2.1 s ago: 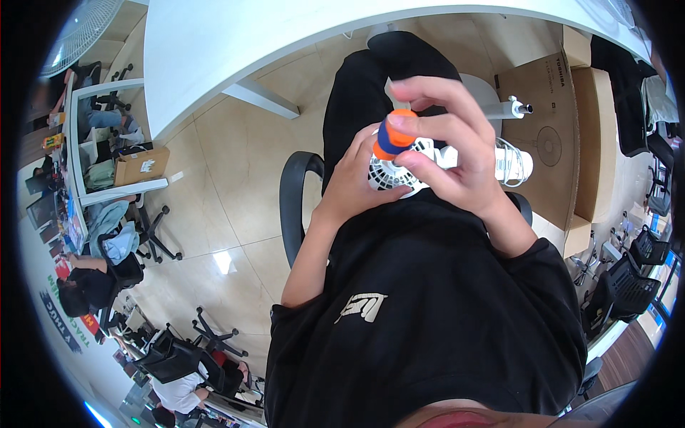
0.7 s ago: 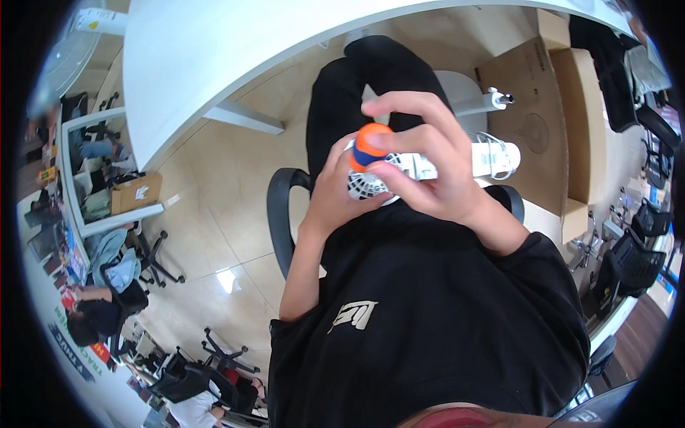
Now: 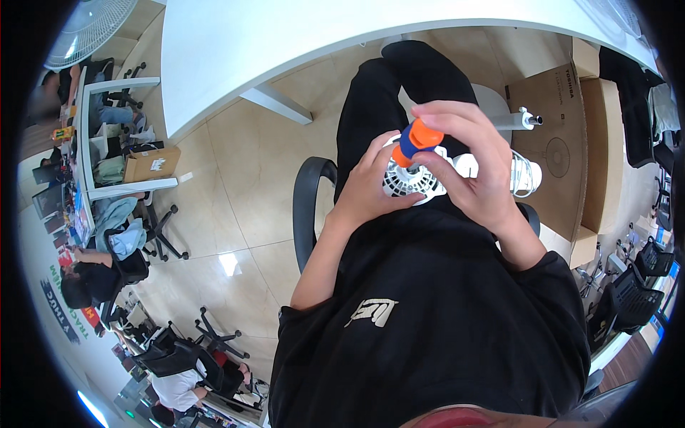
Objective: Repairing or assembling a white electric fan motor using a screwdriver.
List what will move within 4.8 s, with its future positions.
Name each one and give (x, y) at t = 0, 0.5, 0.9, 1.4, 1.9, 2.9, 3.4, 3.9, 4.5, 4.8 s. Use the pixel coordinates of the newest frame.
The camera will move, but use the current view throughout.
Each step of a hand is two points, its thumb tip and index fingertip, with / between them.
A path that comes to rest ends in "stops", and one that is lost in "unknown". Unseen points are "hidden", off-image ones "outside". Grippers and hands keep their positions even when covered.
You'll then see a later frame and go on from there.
right hand: (414, 160)/(418, 127) (410, 166)/(415, 134) (421, 161)/(410, 130) (432, 155)/(416, 108) (420, 158)/(412, 111) (423, 157)/(423, 129) (421, 158)/(428, 124) (423, 158)/(423, 130) (418, 158)/(406, 130) (414, 159)/(410, 132)

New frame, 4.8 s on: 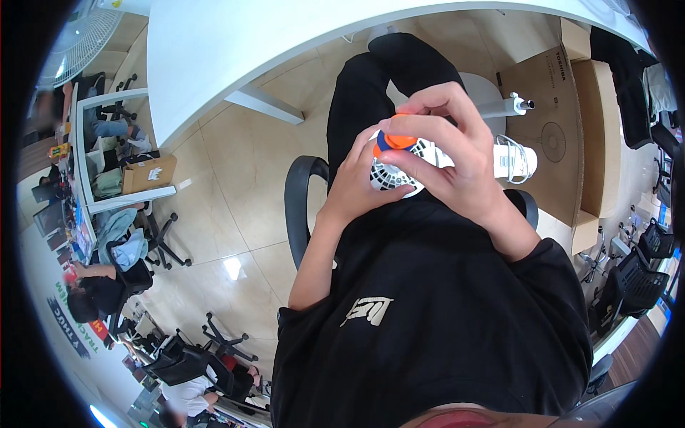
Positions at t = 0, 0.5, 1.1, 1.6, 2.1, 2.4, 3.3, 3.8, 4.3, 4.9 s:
orange and blue screwdriver: (390, 140) (391, 138) (384, 132) (389, 134) (393, 136) (392, 131) (387, 136) hidden hidden (456, 85)
white fan motor with neck: (412, 166) (412, 163) (409, 170) (409, 165) (411, 166) (413, 162) (407, 155) (412, 154) stops
left hand: (408, 192)/(390, 137) (406, 191)/(390, 134) (409, 190)/(391, 133) (405, 191)/(391, 134) (408, 191)/(389, 135) (407, 187)/(390, 130) (405, 178)/(384, 128) stops

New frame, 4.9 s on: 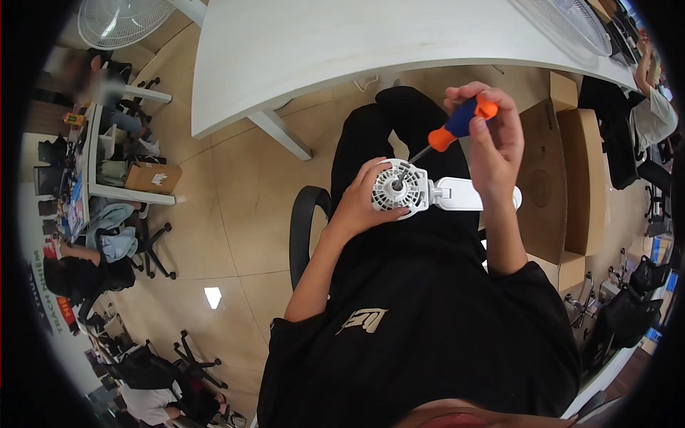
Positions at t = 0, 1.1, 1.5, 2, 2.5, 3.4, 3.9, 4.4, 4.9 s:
orange and blue screwdriver: (455, 125) (415, 143) (405, 152) (425, 139) (409, 164) (400, 165) (401, 167) (398, 172) (407, 161)
right hand: (471, 120)/(475, 93) (420, 150)/(414, 117) (405, 160)/(400, 130) (428, 150)/(427, 113) (414, 173)/(410, 141) (403, 176)/(397, 147) (404, 177)/(399, 148) (400, 180)/(395, 155) (414, 170)/(409, 139)

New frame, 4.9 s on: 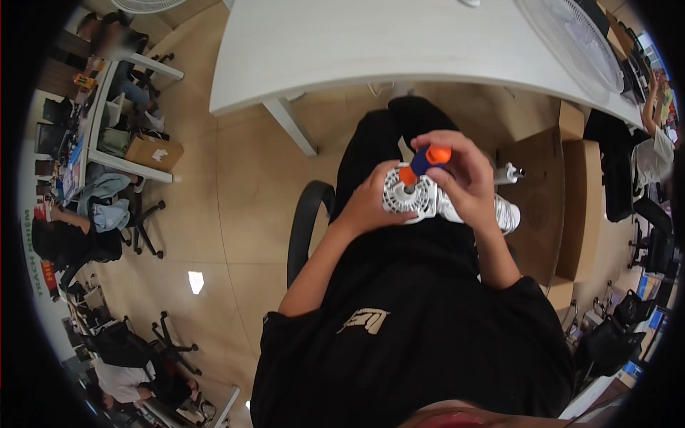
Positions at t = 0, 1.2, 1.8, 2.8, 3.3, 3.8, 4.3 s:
orange and blue screwdriver: (423, 164) (403, 172) (420, 162) (432, 184) (435, 185) (430, 185) (427, 184)
right hand: (427, 173)/(427, 143) (407, 177)/(398, 150) (422, 173)/(422, 140) (436, 192)/(436, 164) (437, 196)/(439, 156) (434, 195)/(436, 162) (431, 194)/(432, 163)

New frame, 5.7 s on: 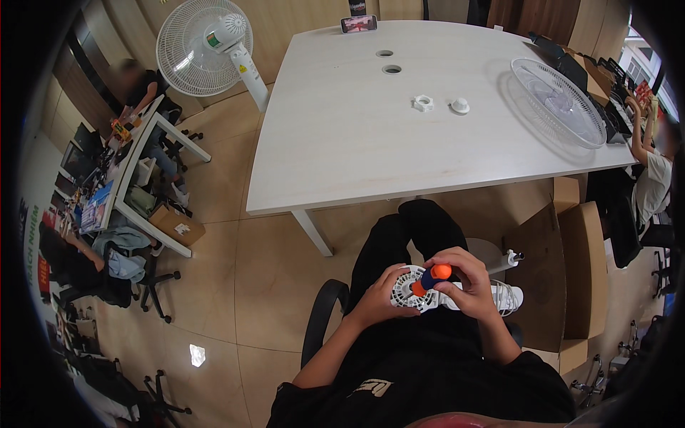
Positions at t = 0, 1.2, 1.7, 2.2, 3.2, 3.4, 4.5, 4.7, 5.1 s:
orange and blue screwdriver: (429, 279) (442, 283) (447, 276) (440, 283) (439, 279) (439, 278) (443, 276) (435, 283) (424, 282)
right hand: (432, 288)/(432, 263) (445, 291)/(448, 266) (453, 286)/(458, 256) (442, 293)/(446, 266) (441, 286)/(441, 257) (443, 284)/(442, 257) (448, 283)/(443, 259) (442, 289)/(433, 265) (433, 287)/(415, 265)

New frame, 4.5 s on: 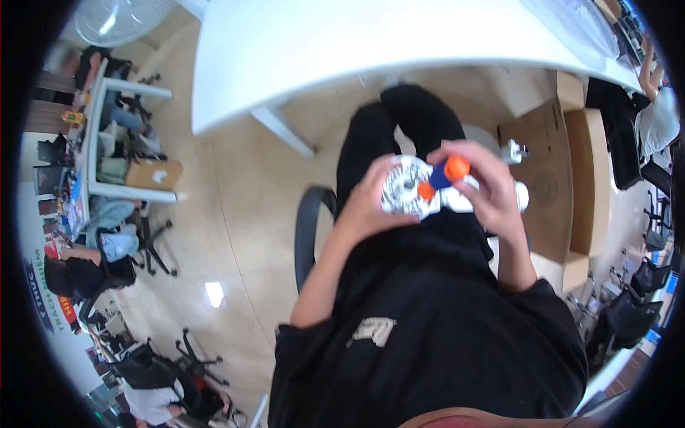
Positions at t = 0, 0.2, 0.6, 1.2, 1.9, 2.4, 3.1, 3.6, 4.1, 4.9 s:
orange and blue screwdriver: (441, 177) (431, 185) (418, 183) (418, 182) (503, 61) outside outside (511, 137) (481, 194) (474, 188)
left hand: (415, 221)/(398, 164) (415, 222)/(400, 172) (411, 213)/(398, 164) (411, 211)/(397, 165) (410, 210)/(397, 166) (408, 212)/(395, 164) stops
right hand: (448, 185)/(439, 154) (441, 191)/(427, 162) (429, 188)/(405, 163) (425, 190)/(414, 166) (525, 75)/(539, 61) outside outside (543, 159)/(559, 136) (508, 205)/(519, 187) (498, 198)/(509, 182)

